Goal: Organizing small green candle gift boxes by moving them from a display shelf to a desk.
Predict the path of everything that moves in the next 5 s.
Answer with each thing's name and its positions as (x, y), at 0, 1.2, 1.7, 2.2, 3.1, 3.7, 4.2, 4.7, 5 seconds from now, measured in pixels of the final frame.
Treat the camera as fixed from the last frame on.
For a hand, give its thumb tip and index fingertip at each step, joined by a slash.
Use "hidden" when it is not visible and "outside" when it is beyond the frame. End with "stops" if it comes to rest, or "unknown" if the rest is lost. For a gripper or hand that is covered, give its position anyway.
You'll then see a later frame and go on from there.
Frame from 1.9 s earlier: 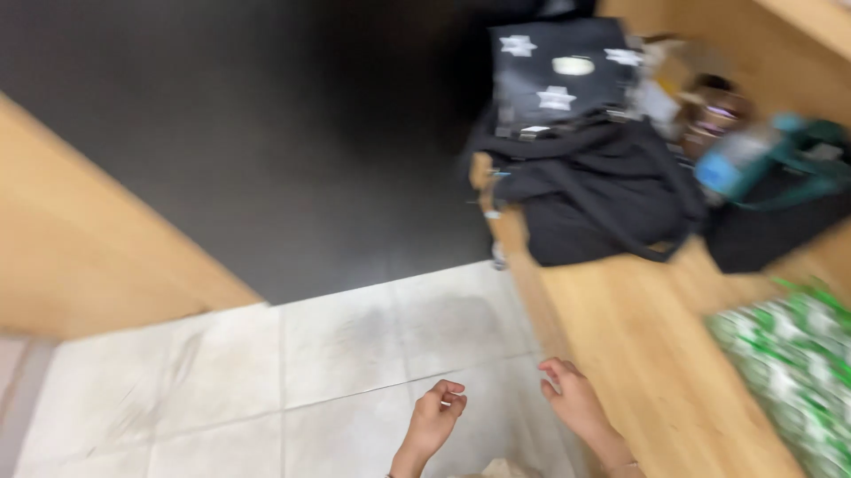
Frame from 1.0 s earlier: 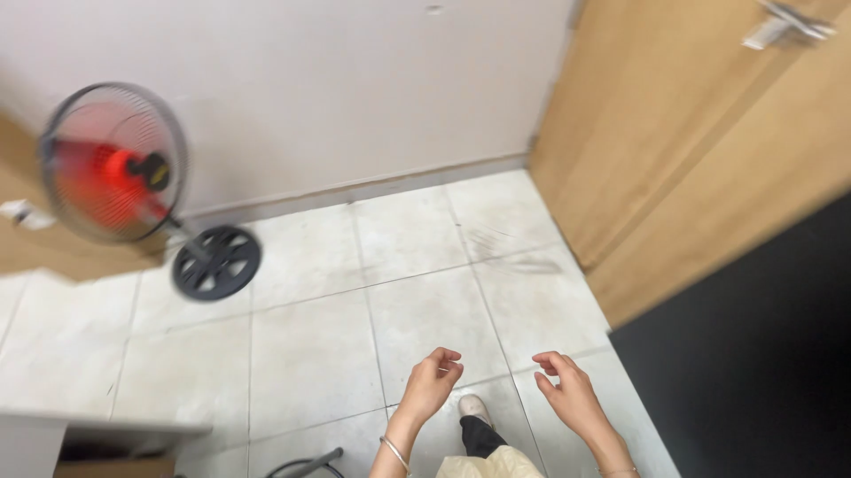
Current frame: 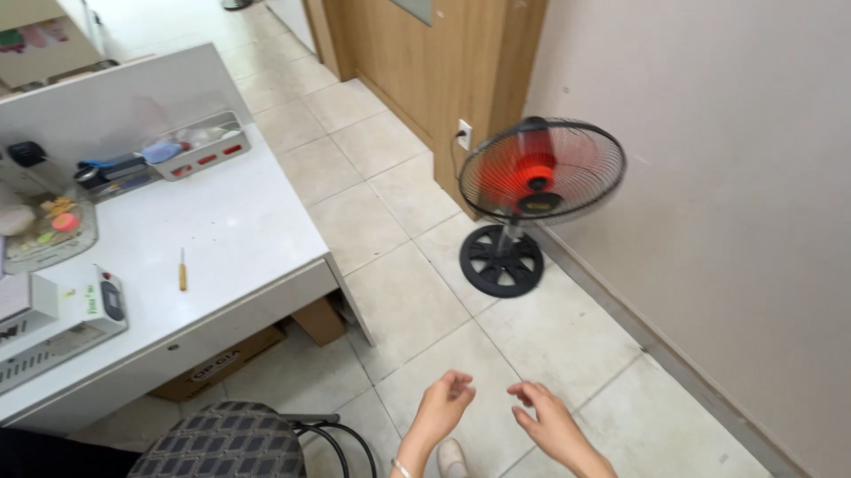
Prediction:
left hand: (471, 393)/(468, 385) (337, 122)/(336, 125) (288, 42)/(288, 47) (264, 9)/(264, 14) outside outside outside outside outside
right hand: (514, 409)/(511, 392) (357, 107)/(356, 107) (308, 41)/(307, 43) outside outside outside outside outside outside

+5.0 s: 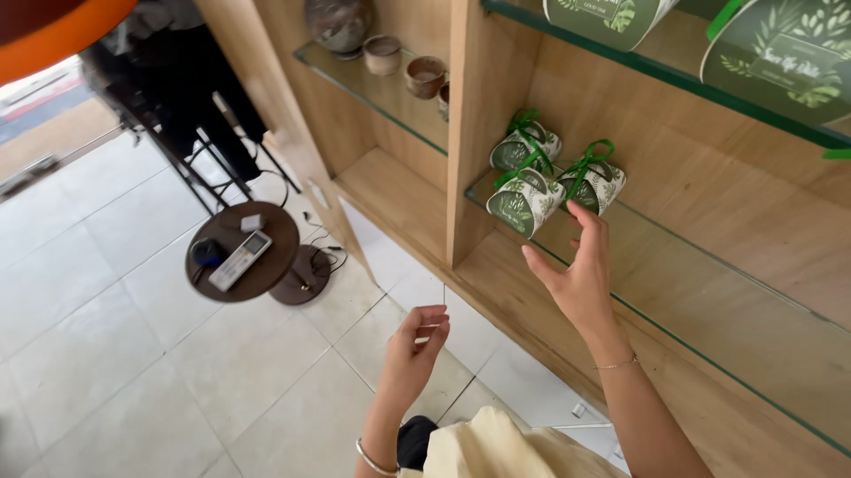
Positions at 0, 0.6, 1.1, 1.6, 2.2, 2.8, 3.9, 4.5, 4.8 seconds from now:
small green gift box with ribbon: (524, 203) (524, 203) (495, 264) (510, 303) (526, 314) (537, 298) (604, 461) outside outside
left hand: (443, 324)/(443, 311) (474, 242)/(480, 225) (489, 260)/(506, 232) (499, 299)/(515, 243) (514, 321)/(525, 265) (501, 345)/(523, 268) (580, 436)/(611, 436) outside outside
right hand: (526, 250)/(570, 201) (526, 228)/(580, 188) (521, 274)/(571, 260) (519, 317)/(579, 311) (538, 327)/(589, 321) (502, 328)/(598, 348) outside outside outside

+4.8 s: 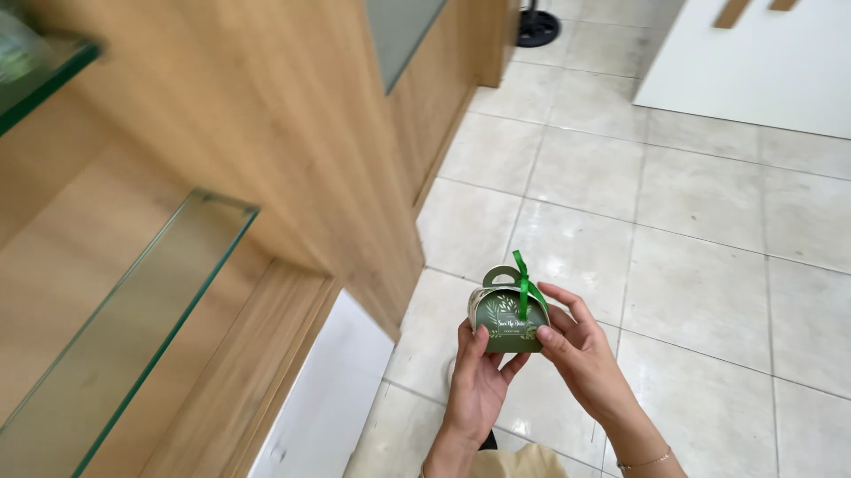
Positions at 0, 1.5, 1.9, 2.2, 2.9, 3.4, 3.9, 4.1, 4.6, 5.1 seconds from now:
small green gift box with ribbon: (509, 317) outside outside outside outside outside outside outside outside outside
left hand: (478, 329)/(490, 316) outside outside outside outside outside outside outside outside outside
right hand: (539, 327)/(537, 286) outside outside outside outside outside outside outside outside outside

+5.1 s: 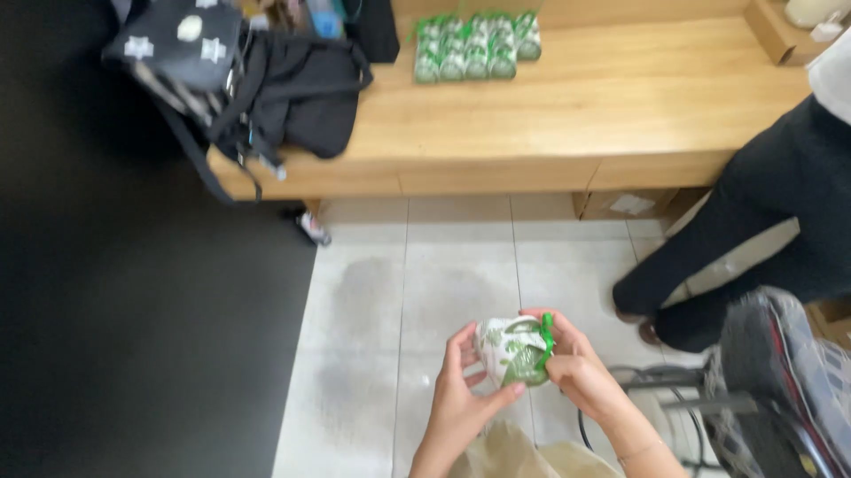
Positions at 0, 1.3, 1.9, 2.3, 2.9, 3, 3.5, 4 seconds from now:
small green gift box with ribbon: (513, 351) (549, 75) (530, 59) (526, 61) (530, 55) (530, 55) (530, 55) hidden
left hand: (520, 386)/(470, 325) (510, 108)/(503, 85) (508, 83)/(501, 79) (509, 87)/(501, 84) (510, 101)/(498, 99) (504, 98)/(491, 96) (470, 129)/(450, 126) (454, 254)/(431, 264)
right hand: (554, 375)/(523, 315) (561, 73)/(561, 70) (537, 58)/(535, 53) (530, 61)/(529, 57) (531, 47)/(531, 23) (523, 55)/(521, 31) (471, 113)/(459, 96) (438, 215)/(417, 207)

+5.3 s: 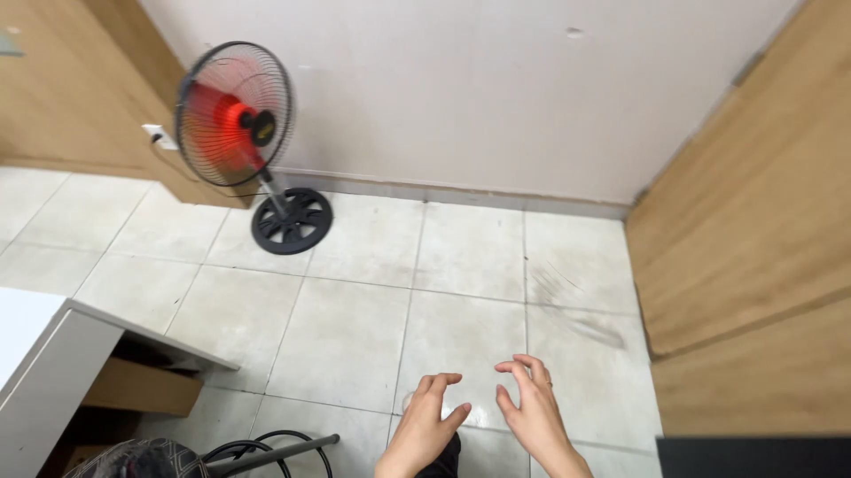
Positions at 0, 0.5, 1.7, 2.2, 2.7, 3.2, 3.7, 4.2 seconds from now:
left hand: (469, 408)/(458, 379) (345, 239)/(333, 225) (29, 188)/(9, 191) outside outside outside outside outside
right hand: (498, 389)/(497, 368) (380, 245)/(378, 230) (55, 157)/(36, 145) outside outside outside outside outside

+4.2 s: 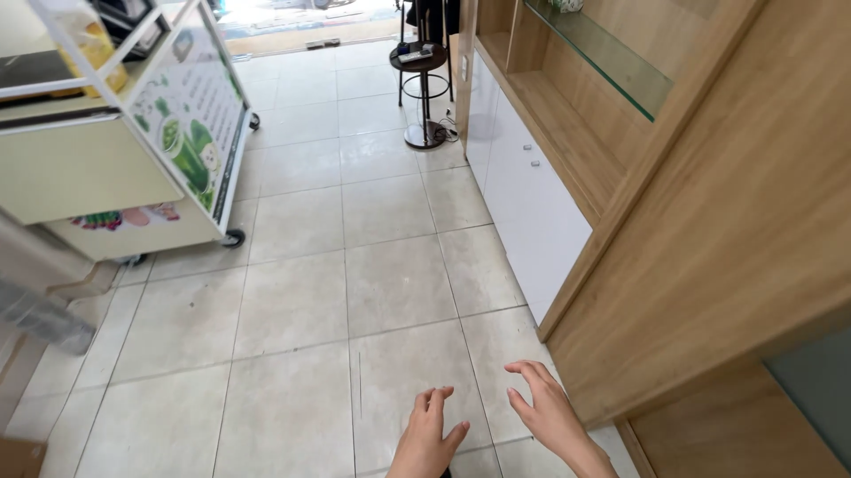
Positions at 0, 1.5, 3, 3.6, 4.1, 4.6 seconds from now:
small green gift box with ribbon: hidden outside (535, 15) (538, 18) outside (527, 25)
left hand: (464, 425)/(447, 392) (496, 65)/(498, 61) (525, 8)/(536, 21) (516, 16)/(533, 12) (509, 9)/(533, 9) (523, 25)/(533, 40)
right hand: (511, 389)/(508, 369) (563, 10)/(568, 2) (560, 17)/(554, 22) (529, 22)/(549, 33) outside/(531, 2) (505, 17)/(525, 11)

